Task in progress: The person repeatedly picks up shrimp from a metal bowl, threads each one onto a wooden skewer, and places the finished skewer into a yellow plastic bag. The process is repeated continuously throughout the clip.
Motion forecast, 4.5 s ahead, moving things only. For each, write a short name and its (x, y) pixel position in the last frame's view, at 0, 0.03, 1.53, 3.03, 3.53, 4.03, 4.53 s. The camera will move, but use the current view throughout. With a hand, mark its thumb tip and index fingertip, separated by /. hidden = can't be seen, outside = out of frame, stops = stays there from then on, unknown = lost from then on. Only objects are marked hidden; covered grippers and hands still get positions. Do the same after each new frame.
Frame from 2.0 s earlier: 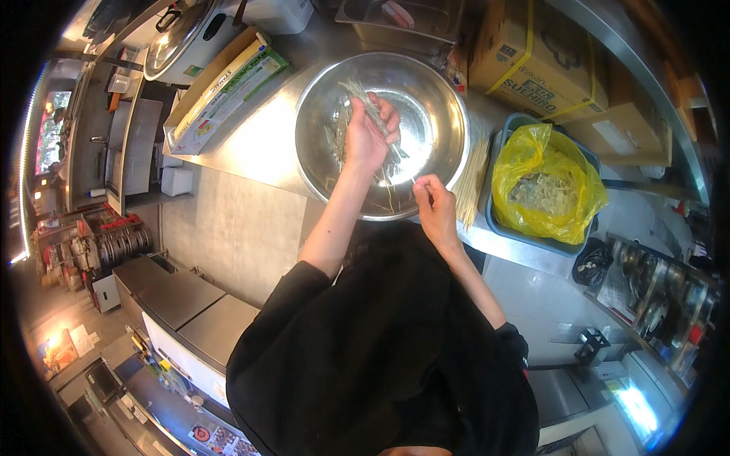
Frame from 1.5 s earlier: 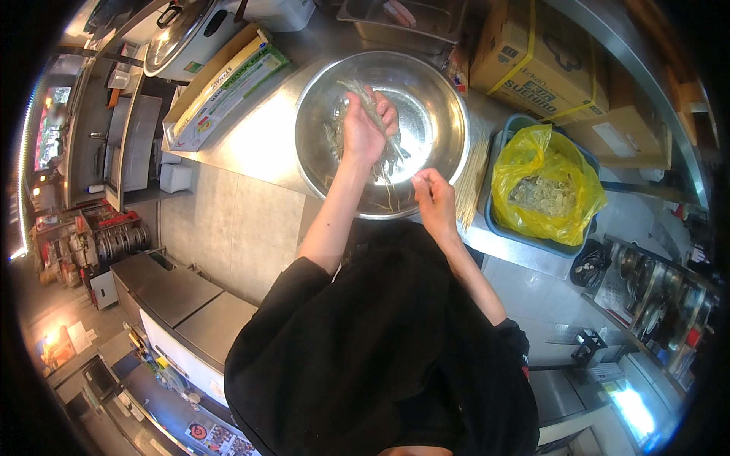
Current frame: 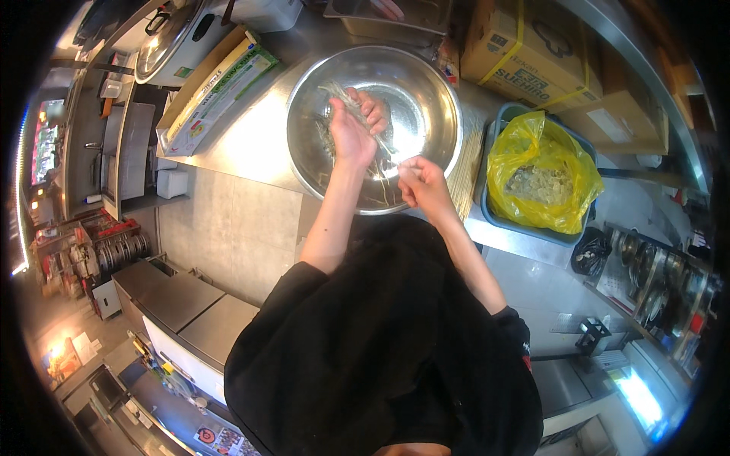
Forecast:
raw brownish shrimp: hidden hidden hidden (348, 121) (360, 119) (369, 122) (366, 136)
left hand: (332, 96)/(355, 100) (333, 96)/(356, 100) (499, 159)/(496, 156) (355, 126)/(356, 124) (365, 115)/(365, 116) (355, 109)/(376, 119) (355, 124)/(373, 132)
right hand: (402, 168)/(400, 177) (402, 168)/(401, 177) (434, 173)/(442, 160) (450, 202)/(452, 197) (511, 239)/(517, 233) (452, 182)/(454, 186) (458, 175)/(456, 178)

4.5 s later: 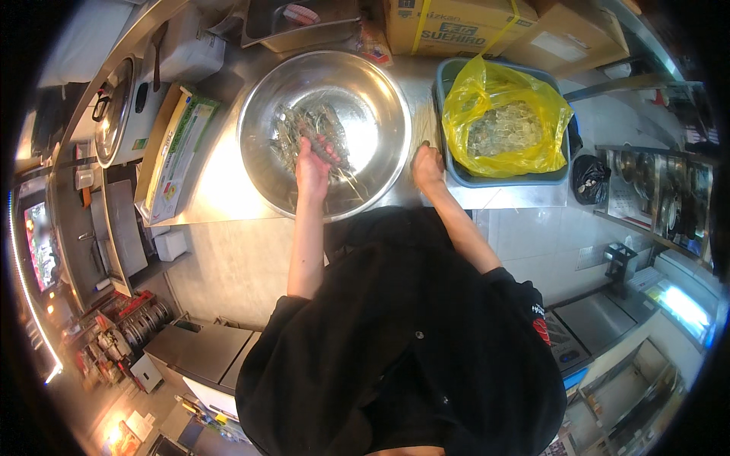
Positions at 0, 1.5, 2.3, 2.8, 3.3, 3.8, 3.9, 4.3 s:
raw brownish shrimp: (316, 145) (315, 114) (314, 114) (311, 112) (308, 117) (316, 118) (313, 117) (320, 118)
left hand: (301, 138)/(322, 138) (295, 107)/(319, 108) (297, 107)/(320, 109) (293, 105)/(318, 108) (292, 112)/(316, 112) (297, 110)/(320, 111) (294, 109)/(317, 111) (303, 109)/(324, 113)
right hand: (422, 149)/(423, 153) (370, 173)/(359, 151) (370, 173)/(356, 150) (368, 172)/(354, 151) (364, 170)/(350, 150) (371, 175)/(355, 150) stops

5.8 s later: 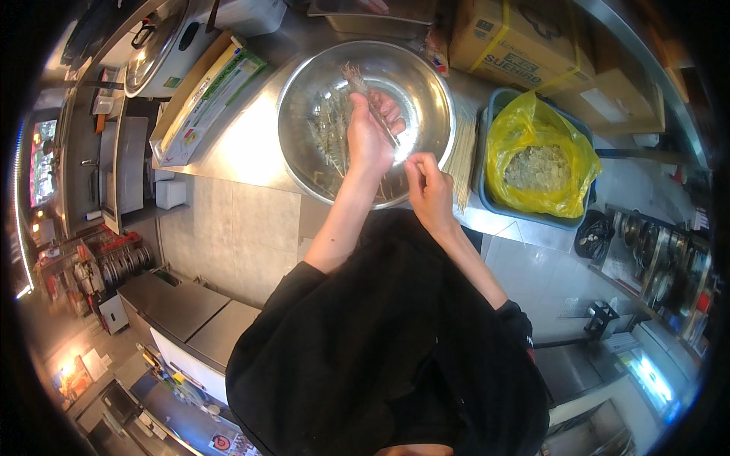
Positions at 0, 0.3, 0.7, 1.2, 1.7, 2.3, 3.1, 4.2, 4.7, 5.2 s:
raw brownish shrimp: (367, 100) (364, 99) (367, 100) (347, 101) (340, 108) (340, 107) (338, 101) (339, 99) (348, 102) (345, 108)
wooden skewer: (395, 141) (393, 140) (395, 144) (374, 133) (372, 139) (371, 140) (372, 143) stops
left hand: (349, 90)/(380, 98) (347, 91)/(376, 99) (349, 94)/(378, 98) (328, 86)/(347, 88) (321, 95)/(338, 98) (321, 94)/(341, 97) (321, 91)/(344, 97) (320, 85)/(344, 88) (329, 87)/(352, 93) (324, 94)/(352, 104)
right hand: (408, 166)/(412, 164) (407, 162)/(410, 160) (406, 165)/(408, 164) (405, 171)/(406, 170) (399, 162)/(395, 172) (394, 158)/(390, 169) (393, 161)/(390, 171) (387, 162)/(386, 164) stops

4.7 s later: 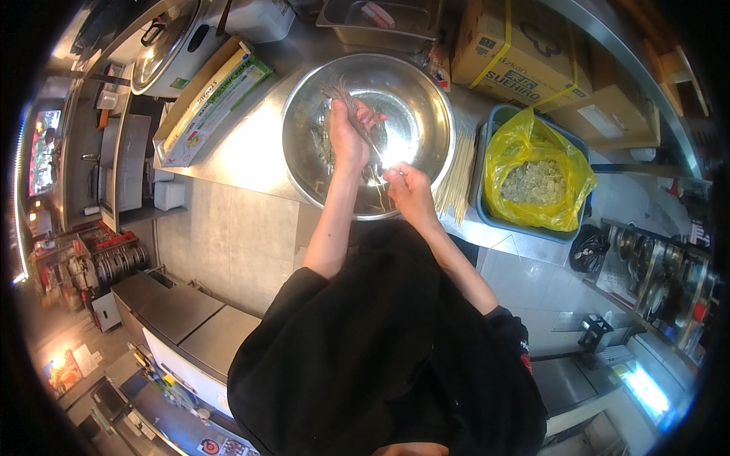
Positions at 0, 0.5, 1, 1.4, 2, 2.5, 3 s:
raw brownish shrimp: (352, 113) (350, 119) (359, 121) (348, 128) hidden hidden hidden
wooden skewer: (376, 153) (377, 156) (382, 151) (347, 189) hidden hidden hidden
left hand: (335, 98)/(357, 105) (330, 104)/(356, 115) (341, 104)/(363, 111) (356, 108)/(358, 104) (511, 179)/(513, 176) (504, 160)/(509, 148) (513, 166)/(514, 154)
right hand: (391, 171)/(386, 179) (389, 170)/(385, 176) (392, 160)/(388, 171) (427, 176)/(428, 180) (419, 180)/(425, 166) (424, 177)/(430, 166) (431, 186)/(439, 172)

